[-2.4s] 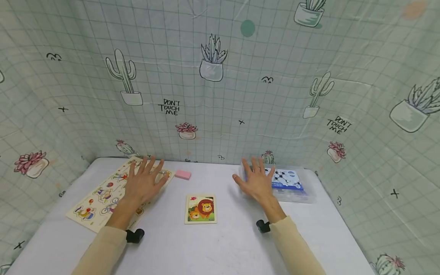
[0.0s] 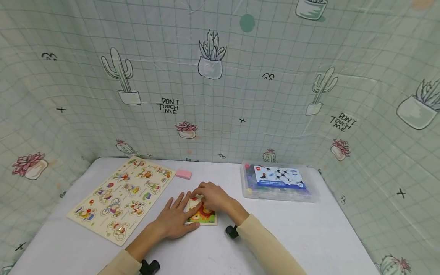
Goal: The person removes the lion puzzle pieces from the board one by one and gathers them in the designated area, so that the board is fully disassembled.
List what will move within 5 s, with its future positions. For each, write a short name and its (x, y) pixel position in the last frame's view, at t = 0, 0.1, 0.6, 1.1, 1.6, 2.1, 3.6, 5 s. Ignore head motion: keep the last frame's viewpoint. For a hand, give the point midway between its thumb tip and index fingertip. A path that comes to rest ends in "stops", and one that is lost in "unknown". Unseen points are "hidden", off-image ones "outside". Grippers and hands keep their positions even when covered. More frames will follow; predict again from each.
cream jigsaw piece with red spot: (195, 199) (195, 199) (193, 202) (193, 201) (193, 202) (193, 202) (193, 202) (215, 205)
left hand: (203, 212) (203, 212) (202, 214) (203, 214) (202, 215) (201, 215) (201, 215) (195, 215)
right hand: (199, 198) (199, 198) (197, 200) (197, 200) (196, 200) (196, 200) (194, 198) (216, 201)

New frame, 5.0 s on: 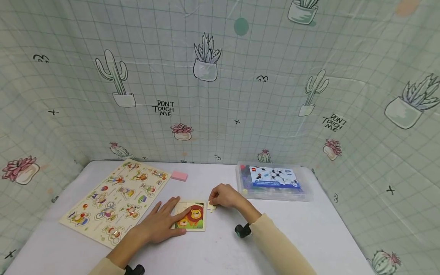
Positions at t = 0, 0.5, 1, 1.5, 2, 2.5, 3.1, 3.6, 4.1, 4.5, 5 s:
right hand: (212, 202) (212, 202) (212, 202) (213, 202) (210, 198) (193, 202) stops

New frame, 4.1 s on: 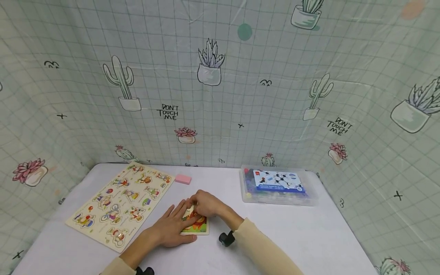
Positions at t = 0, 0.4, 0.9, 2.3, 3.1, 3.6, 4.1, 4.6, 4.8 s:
cream jigsaw piece with brown mane edge: (192, 209) (192, 207) (190, 207) (224, 211) stops
right hand: (195, 208) (194, 204) (195, 205) (226, 206) stops

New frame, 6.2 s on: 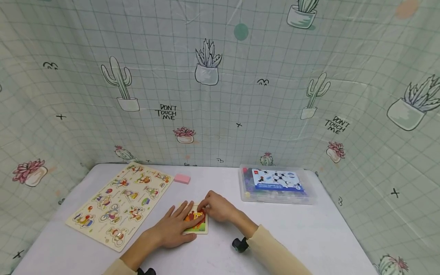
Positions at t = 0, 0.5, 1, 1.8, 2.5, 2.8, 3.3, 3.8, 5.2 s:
corner jigsaw piece with mane and leaves: (202, 210) (202, 210) (201, 207) (206, 204) (235, 211) stops
right hand: (203, 209) (203, 209) (204, 205) (207, 200) (236, 205) stops

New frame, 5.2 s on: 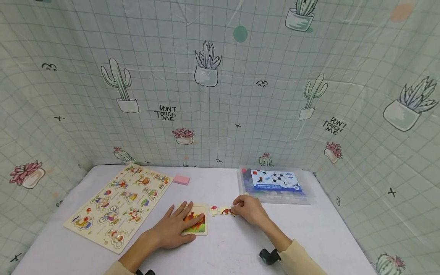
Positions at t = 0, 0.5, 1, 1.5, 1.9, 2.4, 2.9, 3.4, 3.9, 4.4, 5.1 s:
green and orange jigsaw piece: hidden (183, 219) (183, 219) (183, 218) (182, 219) (183, 218) (182, 218) (183, 217) (184, 218) (194, 211) (215, 220)
right hand: (234, 206) (207, 201) (190, 212) (187, 214) (187, 214) (187, 214) (186, 214) (186, 214) (187, 214) (199, 205) (218, 215)

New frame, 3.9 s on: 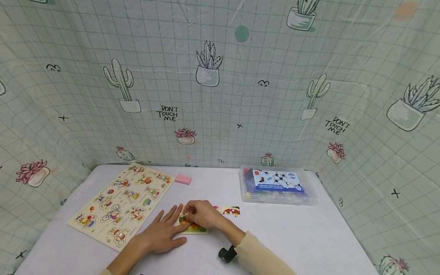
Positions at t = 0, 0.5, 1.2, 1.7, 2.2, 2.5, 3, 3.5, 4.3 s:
green and orange jigsaw piece: (185, 217) (195, 211) (216, 220) stops
right hand: (188, 214) (200, 205) (219, 215) (219, 216) (219, 217) (219, 217) (218, 220) (217, 219) (206, 210)

